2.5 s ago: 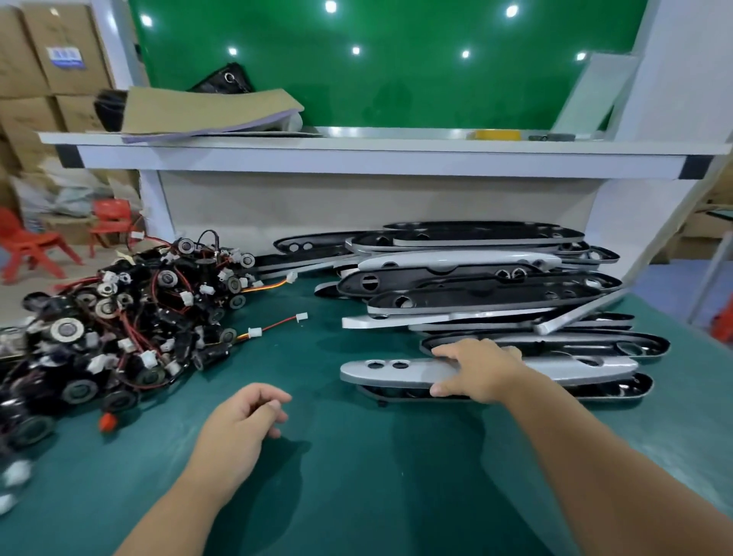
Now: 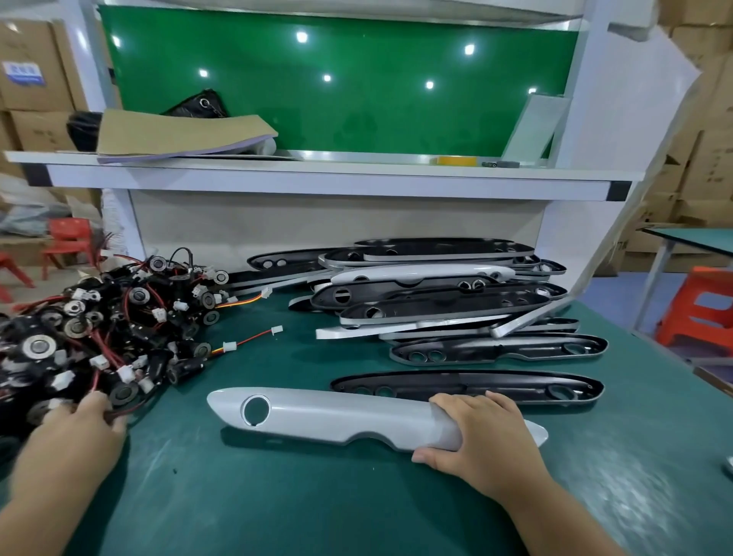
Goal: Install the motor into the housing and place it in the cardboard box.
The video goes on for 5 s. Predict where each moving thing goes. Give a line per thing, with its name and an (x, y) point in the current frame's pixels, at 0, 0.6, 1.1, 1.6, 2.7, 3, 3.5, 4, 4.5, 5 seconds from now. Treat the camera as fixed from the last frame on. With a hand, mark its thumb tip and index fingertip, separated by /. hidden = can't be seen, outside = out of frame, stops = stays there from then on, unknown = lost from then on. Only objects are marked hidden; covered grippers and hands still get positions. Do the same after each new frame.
long silver plastic housing: (376, 418) (380, 413) (381, 414) (392, 410) (402, 392) (393, 393) (385, 389) (379, 407) (381, 416) (397, 415)
black round motor with wires: (92, 410) (91, 407) (215, 438) (254, 446) (176, 375) (198, 374) (266, 362) (272, 383) (281, 395) (297, 400)
left hand: (102, 431)/(94, 422) (104, 409)/(86, 407) (191, 445)/(184, 456) (242, 425)/(237, 401) (167, 387)/(206, 367) (196, 377)/(226, 363) (259, 367)/(211, 317) (269, 393)/(250, 364) (260, 382)/(257, 375) (287, 402)/(270, 389)
right hand: (408, 454)/(423, 392) (411, 446)/(429, 388) (412, 447)/(431, 387) (415, 442)/(438, 388) (427, 424)/(448, 389) (422, 429)/(443, 388) (430, 435)/(453, 394) (374, 445)/(394, 389) (268, 405)/(260, 378) (274, 417)/(294, 383)

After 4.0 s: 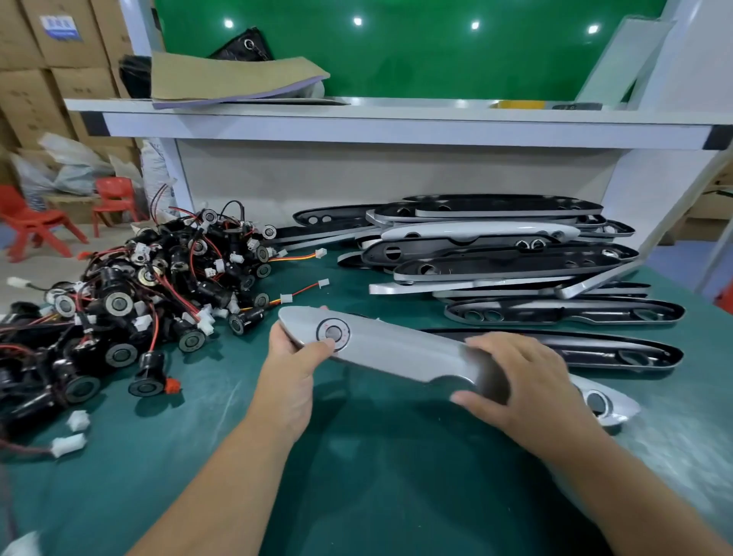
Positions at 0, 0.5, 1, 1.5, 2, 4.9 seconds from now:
long silver plastic housing: (449, 360) (455, 369) (469, 369) (472, 373) (481, 378) hidden
black round motor with wires: (333, 334) (340, 345) (356, 351) (356, 356) (364, 361) hidden
left hand: (336, 341)/(317, 313) (326, 331)/(323, 324) (354, 351)/(333, 339) (347, 350)/(332, 344) (360, 361)/(342, 351) unknown
right hand: (445, 397)/(461, 345) (337, 353)/(327, 327) (341, 365)/(359, 334) (336, 367)/(364, 334) (348, 367)/(370, 344) unknown

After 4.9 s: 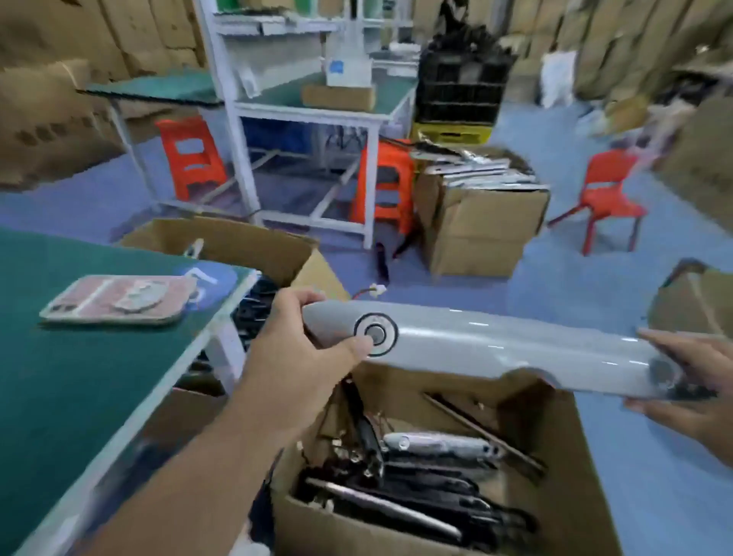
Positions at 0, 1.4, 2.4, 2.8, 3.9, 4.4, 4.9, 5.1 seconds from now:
left hand: (372, 338)/(331, 304) outside unknown
right hand: (587, 428)/(589, 358) (317, 442)/(325, 392) outside unknown

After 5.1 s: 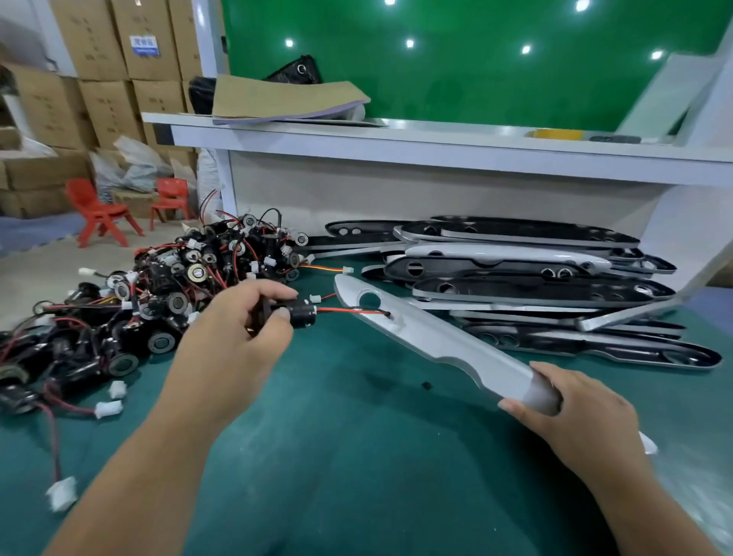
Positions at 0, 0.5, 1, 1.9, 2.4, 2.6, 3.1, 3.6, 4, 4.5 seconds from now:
long silver plastic housing: (479, 358) (484, 351) (474, 371) (471, 371) (486, 394) (483, 394) (489, 393) (491, 395) (499, 397) (505, 403)
black round motor with wires: (286, 313) (264, 327) (349, 320) (362, 335) (388, 349) (384, 348) (389, 356) (390, 358) (394, 364) (398, 369)
left hand: (285, 305)/(299, 301) (253, 318)/(273, 315) (365, 319)/(360, 294) (357, 311)/(344, 293) (377, 346)/(368, 321) (368, 346)/(368, 321) (383, 356)/(375, 326) (387, 365)/(375, 331) (384, 360)/(377, 337) (393, 356)/(380, 339)
right hand: (501, 395)/(530, 362) (509, 392)/(535, 360) (507, 409)/(525, 363) (516, 421)/(546, 377) (395, 389)/(420, 357) (369, 356)/(396, 343) (389, 373)/(375, 330) (383, 374)/(394, 344) (389, 361)/(414, 364) (392, 370)/(418, 366)

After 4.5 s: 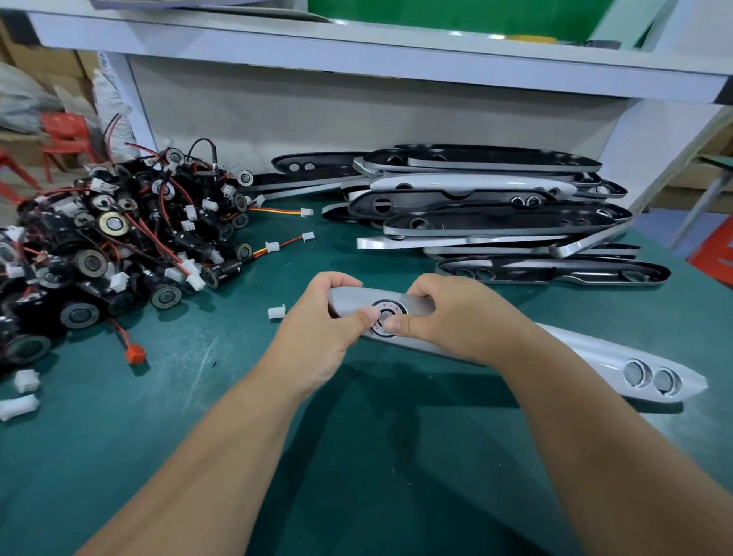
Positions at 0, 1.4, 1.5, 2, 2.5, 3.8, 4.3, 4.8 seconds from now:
long silver plastic housing: (513, 342) (508, 345) (503, 346) (498, 344) (507, 344) (526, 350) stops
black round motor with wires: (388, 318) (383, 323) (378, 323) (378, 313) (387, 317) (400, 333) stops
left hand: (380, 303)/(363, 286) (350, 293)/(356, 293) (345, 292)/(352, 293) (345, 284)/(351, 285) (364, 290)/(361, 286) (394, 338)/(373, 309) (397, 336)/(380, 310) (369, 312)/(371, 307)
right hand: (380, 319)/(406, 310) (363, 323)/(412, 321) (358, 319)/(400, 323) (375, 329)/(377, 294) (385, 336)/(378, 295) (389, 337)/(412, 318) (379, 347)/(414, 323) (375, 331)/(413, 327)

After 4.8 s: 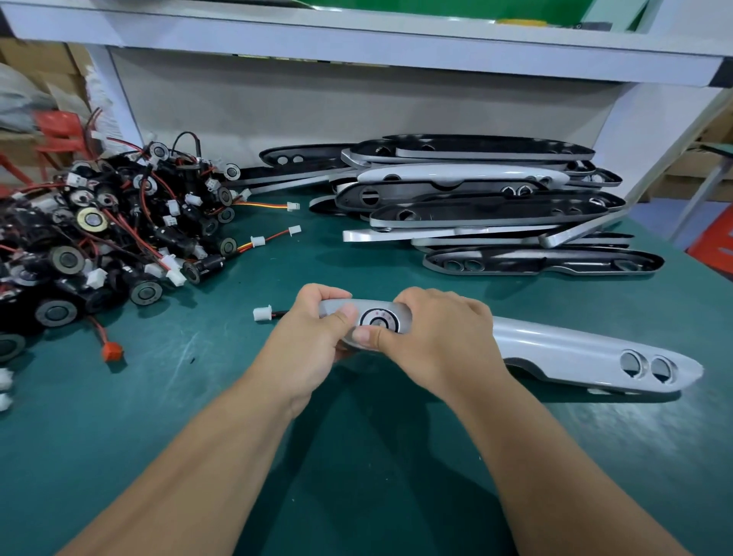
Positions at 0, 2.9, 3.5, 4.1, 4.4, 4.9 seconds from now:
long silver plastic housing: (508, 345) hidden outside hidden hidden hidden
black round motor with wires: (379, 326) outside hidden hidden hidden hidden
left hand: (349, 305)/(351, 300) outside outside (250, 318)/(320, 303) (180, 312)/(194, 299) (248, 311)/(262, 302)

